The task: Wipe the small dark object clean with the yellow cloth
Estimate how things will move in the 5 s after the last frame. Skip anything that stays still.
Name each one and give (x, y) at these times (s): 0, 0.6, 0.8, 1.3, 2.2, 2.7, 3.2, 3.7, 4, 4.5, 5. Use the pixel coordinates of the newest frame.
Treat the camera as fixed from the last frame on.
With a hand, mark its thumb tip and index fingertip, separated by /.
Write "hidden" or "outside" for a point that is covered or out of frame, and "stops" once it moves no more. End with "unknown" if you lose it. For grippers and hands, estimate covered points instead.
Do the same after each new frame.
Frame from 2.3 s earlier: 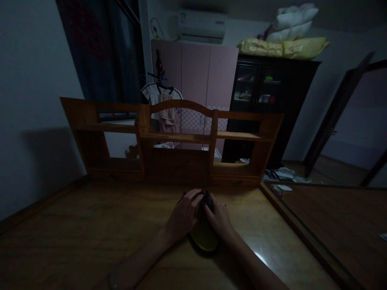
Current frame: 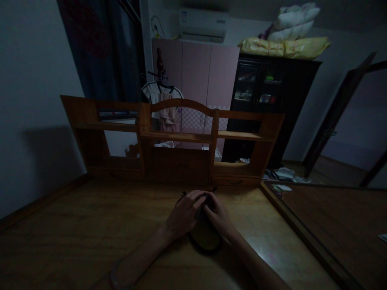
left hand: (196, 212)/(206, 199) (196, 214)/(208, 201) (195, 213)/(207, 201) (198, 213)/(208, 200) (196, 213)/(210, 196) (199, 208)/(205, 194) (201, 212)/(204, 193) (204, 216)/(203, 193) (202, 212)/(201, 192) (200, 211)/(206, 199) (199, 210)/(210, 202)

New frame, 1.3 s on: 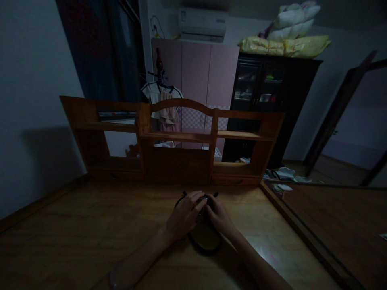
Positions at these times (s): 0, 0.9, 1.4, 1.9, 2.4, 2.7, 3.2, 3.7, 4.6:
left hand: (197, 213)/(207, 200) (196, 213)/(210, 196) (198, 208)/(204, 194) (201, 212)/(203, 193) (204, 216)/(203, 193) (202, 212)/(201, 191) (199, 211)/(206, 199) stops

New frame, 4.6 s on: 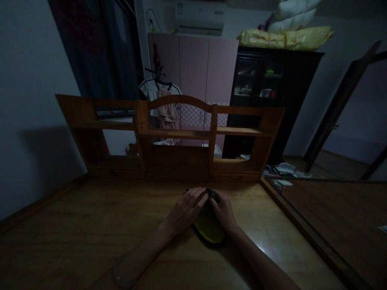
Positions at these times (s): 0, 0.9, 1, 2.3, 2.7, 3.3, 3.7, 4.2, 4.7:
small dark glass dish: (205, 199) (203, 197) (202, 197) (194, 194) (198, 198) (195, 193) (196, 193) stops
left hand: (197, 206)/(209, 196) (200, 206)/(212, 198) (200, 206)/(212, 198) (200, 202)/(188, 178) (202, 206)/(198, 185) (200, 200)/(191, 180) (200, 200)/(192, 179) (200, 201)/(194, 181) (199, 203)/(195, 182)
right hand: (210, 197)/(207, 195) (212, 200)/(205, 186) (212, 199)/(206, 186) (205, 196)/(204, 189) (204, 199)/(203, 189) stops

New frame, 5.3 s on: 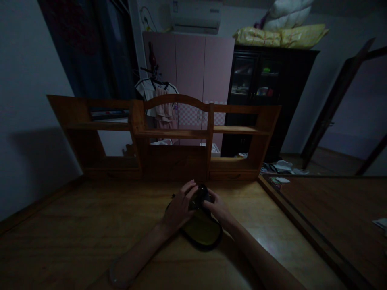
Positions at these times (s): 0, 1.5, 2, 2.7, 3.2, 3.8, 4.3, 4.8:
small dark glass dish: (198, 197) (197, 204) (199, 204) (190, 194) (173, 188) (185, 194) (196, 201) (196, 201)
yellow cloth with dark trim: (201, 226) (198, 236) (198, 237) (194, 224) (192, 219) (195, 217) (195, 224) (195, 225)
left hand: (196, 204)/(199, 188) (202, 214)/(200, 191) (196, 212)/(202, 193) (195, 198)/(190, 182) (167, 183)/(177, 180) (189, 192)/(188, 184) (202, 210)/(197, 187) (201, 208)/(197, 186)
right hand: (202, 203)/(199, 191) (197, 202)/(196, 198) (194, 209)/(196, 199) (204, 193)/(200, 190) (208, 193)/(202, 190) (210, 188)/(198, 189) (208, 195)/(200, 194) (206, 194)/(197, 194)

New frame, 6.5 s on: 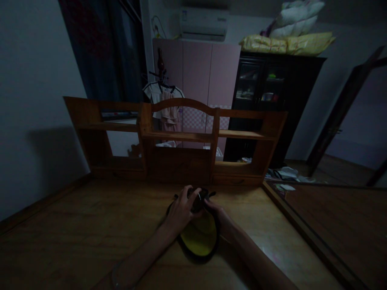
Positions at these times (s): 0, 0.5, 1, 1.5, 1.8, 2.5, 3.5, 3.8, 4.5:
small dark glass dish: (197, 201) (196, 200) (196, 201) (197, 200) (197, 200) (198, 199) (200, 202) (200, 200) (182, 191)
yellow cloth with dark trim: (198, 230) (198, 230) (199, 229) (198, 229) (198, 229) (198, 229) (197, 231) (197, 233) (207, 216)
left hand: (199, 210)/(201, 190) (198, 209)/(201, 189) (197, 209)/(200, 189) (198, 210)/(198, 187) (201, 210)/(200, 186) (202, 209)/(202, 187) (201, 210)/(206, 189) (200, 208)/(195, 183) (175, 182)/(189, 183)
right hand: (205, 200)/(198, 197) (204, 202)/(200, 195) (204, 203)/(200, 192) (204, 203)/(201, 192) (206, 201)/(200, 194) (208, 199)/(202, 194) (206, 200)/(205, 195) (200, 205)/(203, 198) (220, 188)/(207, 192)

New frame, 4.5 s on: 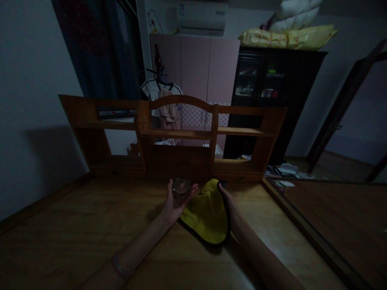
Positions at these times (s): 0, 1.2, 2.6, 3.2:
small dark glass dish: (181, 188) (205, 201) (232, 185) (235, 188)
yellow cloth with dark trim: (206, 213) hidden (258, 252) (250, 245)
left hand: (174, 180)/(189, 181) (211, 225)/(214, 196) (238, 194)/(237, 178) (243, 202)/(239, 181)

